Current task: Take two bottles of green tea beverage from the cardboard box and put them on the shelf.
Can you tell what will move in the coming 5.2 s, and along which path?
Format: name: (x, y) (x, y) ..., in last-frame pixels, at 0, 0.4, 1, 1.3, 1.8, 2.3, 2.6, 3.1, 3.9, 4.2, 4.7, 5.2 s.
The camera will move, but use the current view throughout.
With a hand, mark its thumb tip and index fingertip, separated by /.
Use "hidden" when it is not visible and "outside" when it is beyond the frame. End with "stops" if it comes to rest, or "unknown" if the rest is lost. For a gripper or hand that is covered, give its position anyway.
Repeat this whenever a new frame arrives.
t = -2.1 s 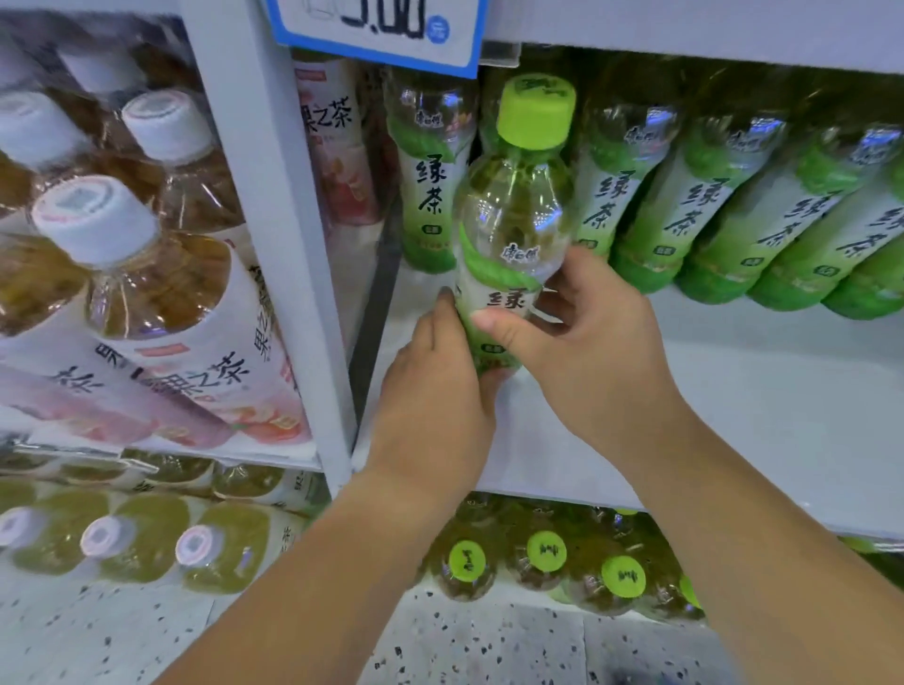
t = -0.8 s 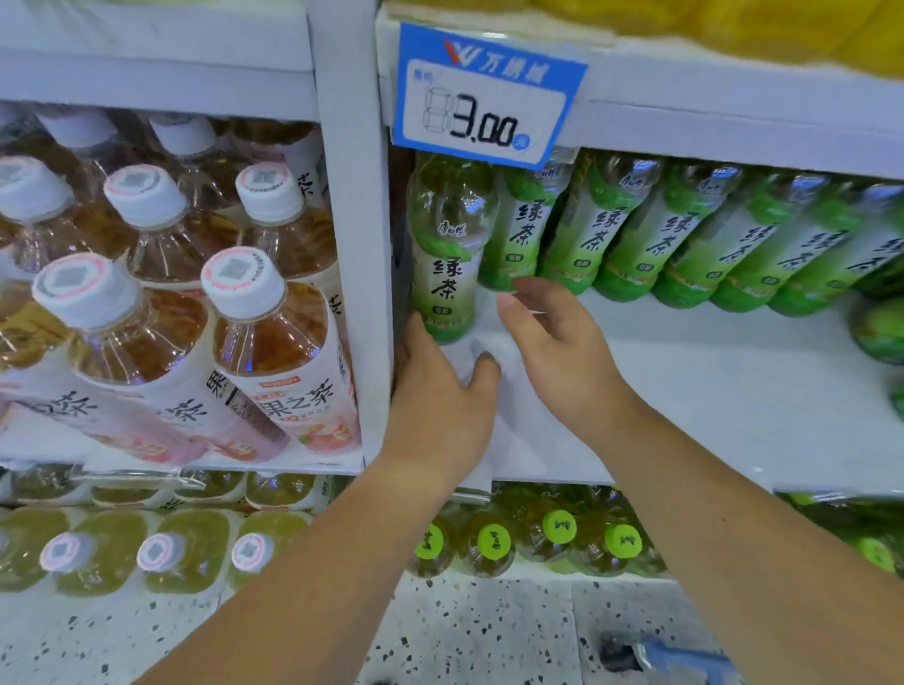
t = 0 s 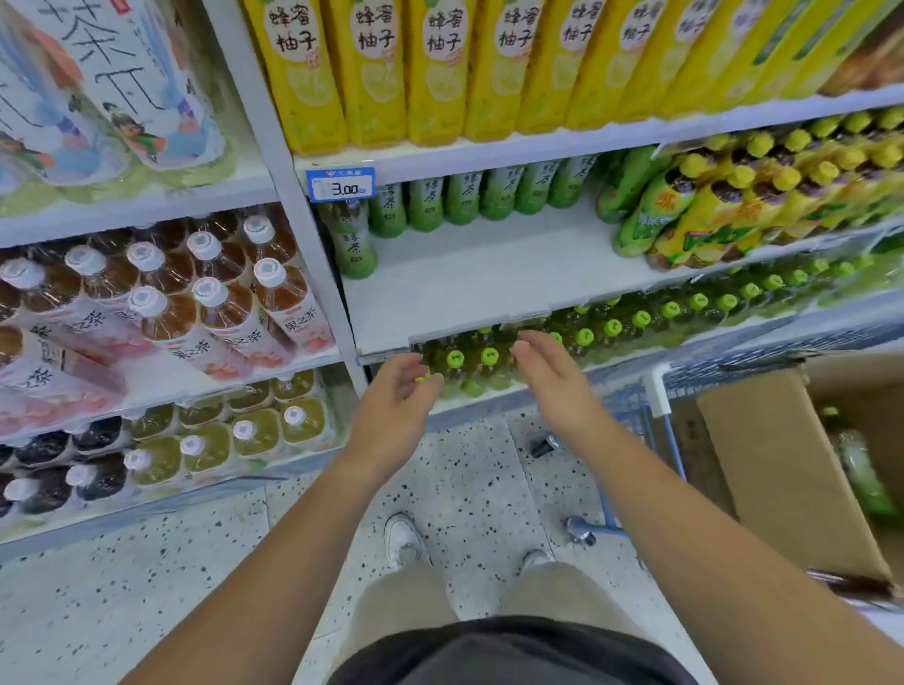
green tea bottle: hidden hidden hidden hidden (806, 442) (764, 438) (757, 435) (756, 455) outside outside (686, 466) (466, 424)
green tea bottle: hidden hidden (765, 441) (765, 441) (765, 441) (765, 441) (775, 448) (797, 455) outside outside (832, 474) (606, 407)
left hand: (437, 375)/(426, 354) (609, 430)/(588, 397) outside outside (881, 460)/(823, 435) (794, 493)/(736, 431) (770, 492)/(731, 427) (774, 487)/(716, 455) outside/(896, 472) outside (702, 477)/(673, 461) (507, 429)/(470, 406)
right hand: (518, 341)/(519, 329) (731, 434)/(711, 409) outside outside outside (786, 462)/(769, 466) (752, 462)/(757, 478) (765, 460)/(779, 476) outside/(903, 470) outside (797, 484)/(779, 463) (581, 423)/(597, 407)

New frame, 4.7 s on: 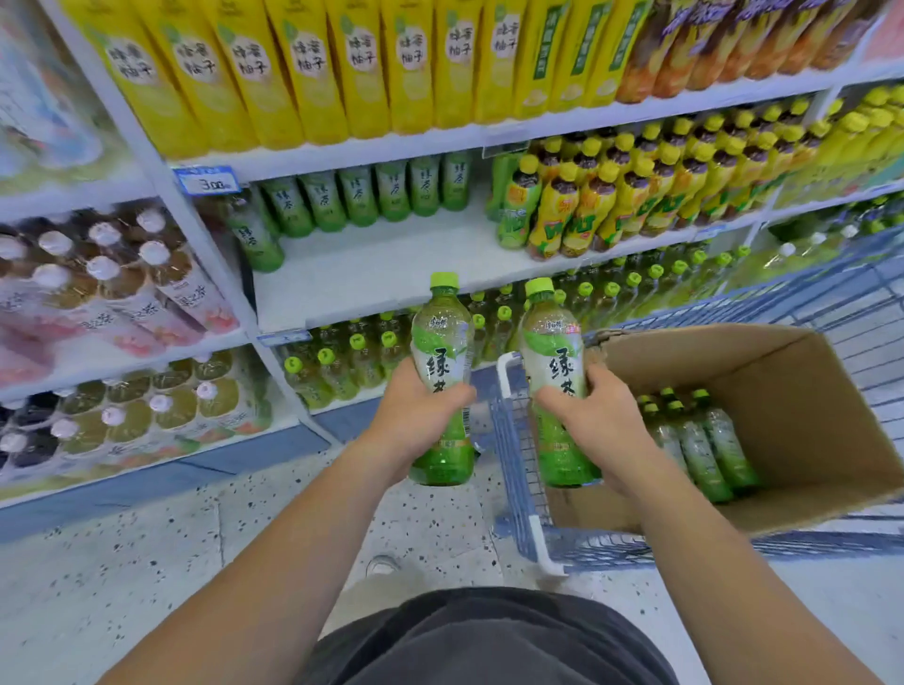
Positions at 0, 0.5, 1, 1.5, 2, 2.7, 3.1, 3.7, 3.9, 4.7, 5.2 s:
green tea bottle: (444, 379) (264, 345) (285, 298) (302, 258) (292, 239) (295, 237) (292, 216) (289, 209) (288, 209) (293, 211) (297, 225)
green tea bottle: (557, 381) (379, 334) (360, 287) (369, 252) (357, 234) (361, 231) (345, 207) (335, 200) (334, 201) (339, 203) (339, 223)
left hand: (467, 392)/(452, 383) (302, 351)/(283, 339) (312, 304)/(292, 297) (325, 266)/(306, 262) (319, 253)/(291, 234) (321, 287)/(295, 269) (320, 263)/(302, 262) (315, 250)/(308, 261) (314, 250)/(306, 260) (303, 258)/(298, 262) (298, 270)/(291, 270)
right hand: (533, 392)/(546, 386) (372, 351)/(390, 340) (355, 302)/(372, 298) (363, 271)/(376, 262) (343, 261)/(360, 236) (356, 285)/(364, 266) (344, 260)/(356, 240) (335, 249)/(347, 229) (334, 248)/(346, 228) (335, 244)/(351, 236) (344, 270)/(356, 264)

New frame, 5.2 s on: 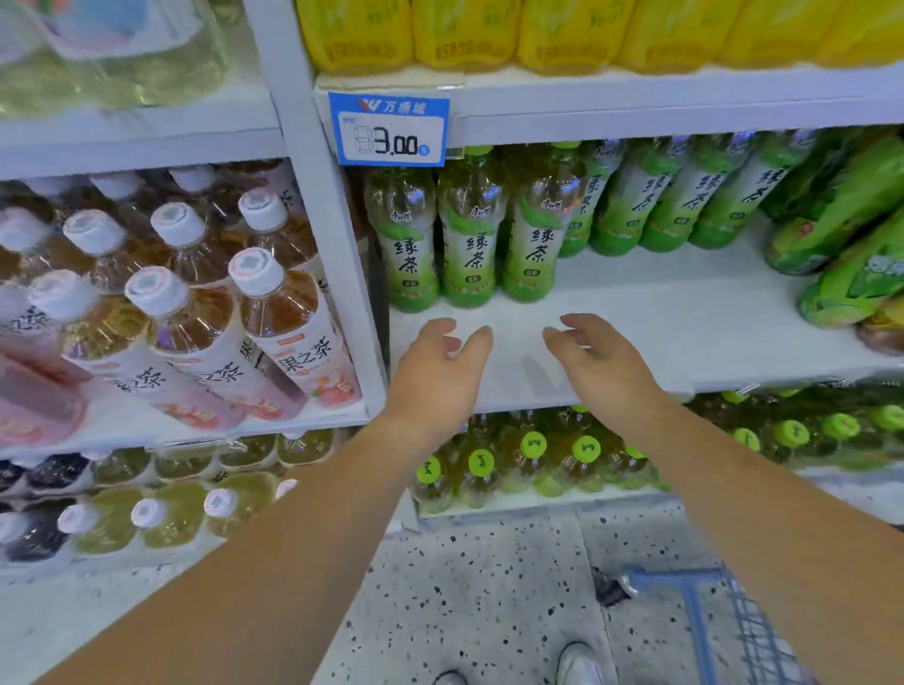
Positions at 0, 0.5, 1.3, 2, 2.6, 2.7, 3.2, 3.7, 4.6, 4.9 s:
left hand: (483, 325)/(457, 318) (540, 544)/(503, 486) outside unknown
right hand: (552, 330)/(560, 319) (705, 566)/(705, 507) outside unknown

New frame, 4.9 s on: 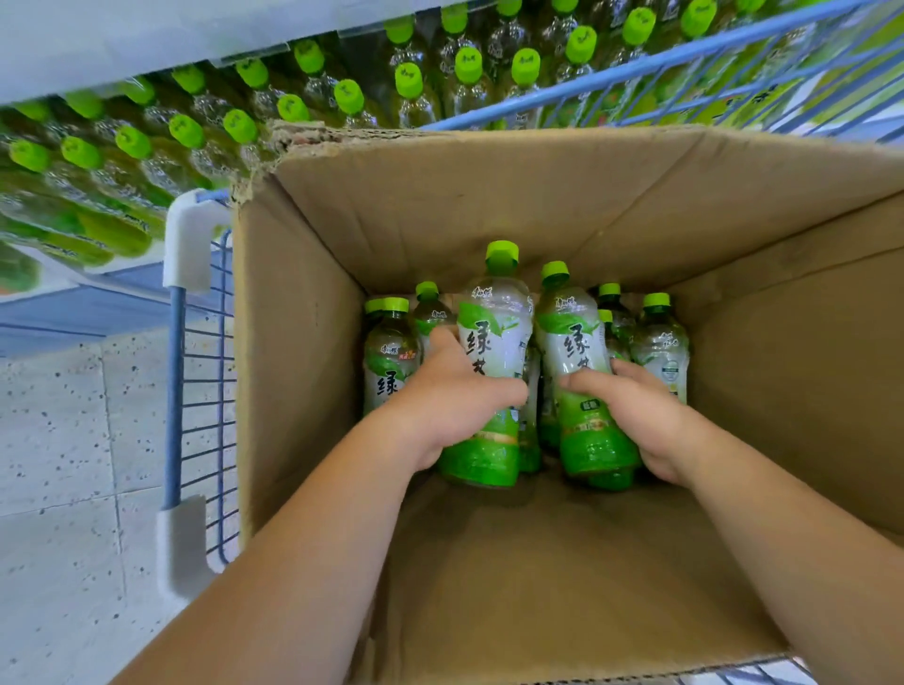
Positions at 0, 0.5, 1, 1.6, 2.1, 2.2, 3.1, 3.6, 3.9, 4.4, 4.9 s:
green tea bottle: (489, 367) (426, 359) hidden hidden outside outside outside outside outside outside outside
green tea bottle: (581, 371) (548, 374) (22, 427) hidden hidden outside outside outside outside outside outside
left hand: (525, 396)/(478, 351) (476, 403)/(443, 348) outside outside outside outside outside outside outside outside outside
right hand: (555, 383)/(556, 368) (506, 397)/(516, 373) (37, 463)/(217, 379) outside outside outside outside outside outside outside outside

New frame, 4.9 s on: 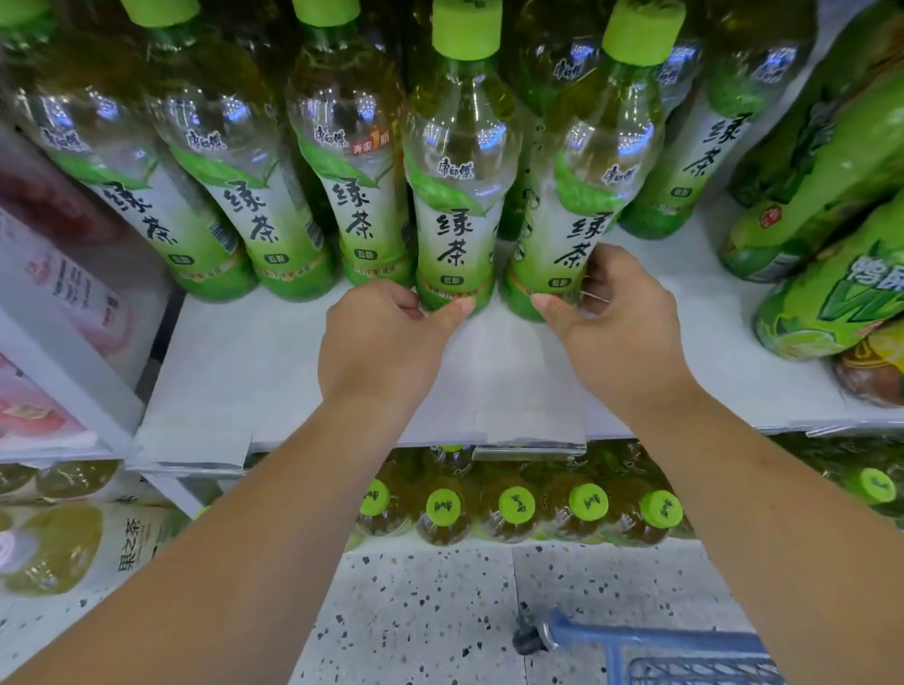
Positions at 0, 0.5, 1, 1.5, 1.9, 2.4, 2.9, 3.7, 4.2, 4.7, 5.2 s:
green tea bottle: (590, 177) (576, 157) (573, 161) (560, 186) stops
left hand: (470, 291)/(426, 321) (476, 270)/(439, 317) (470, 263)/(445, 313) (447, 299)/(425, 284) (351, 472)/(378, 400) unknown
right hand: (537, 294)/(559, 252) (525, 274)/(544, 239) (521, 278)/(541, 244) (544, 288)/(577, 267) (536, 481)/(562, 420) unknown

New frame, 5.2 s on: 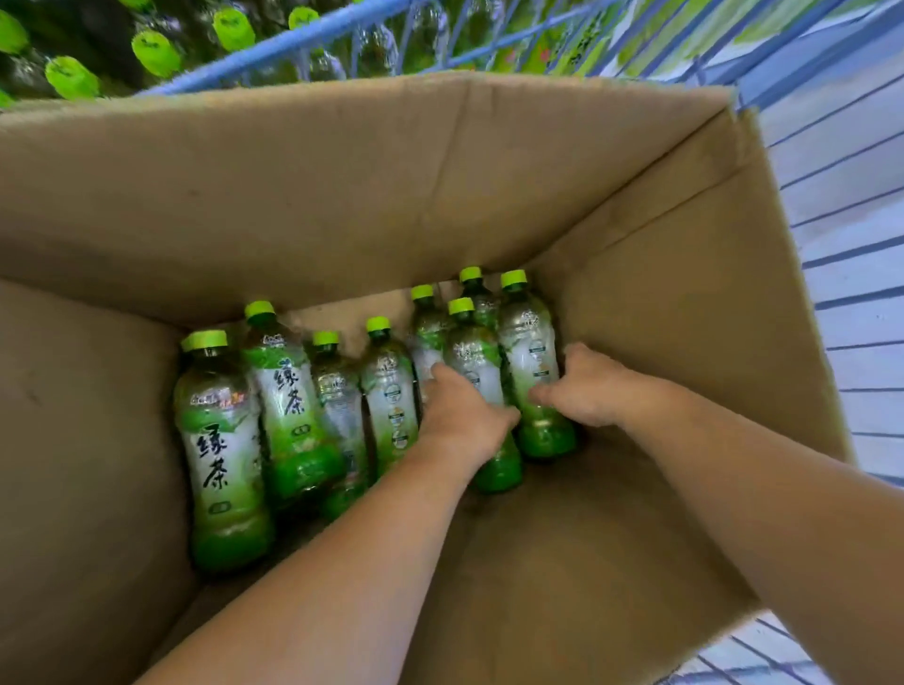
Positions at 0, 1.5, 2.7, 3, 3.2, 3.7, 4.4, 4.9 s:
green tea bottle: (479, 388) (320, 440) hidden hidden hidden outside outside outside
green tea bottle: (533, 364) (446, 412) hidden hidden hidden outside outside outside
left hand: (514, 412)/(449, 375) (367, 489)/(327, 395) unknown
right hand: (527, 396)/(551, 370) (443, 462)/(415, 423) unknown

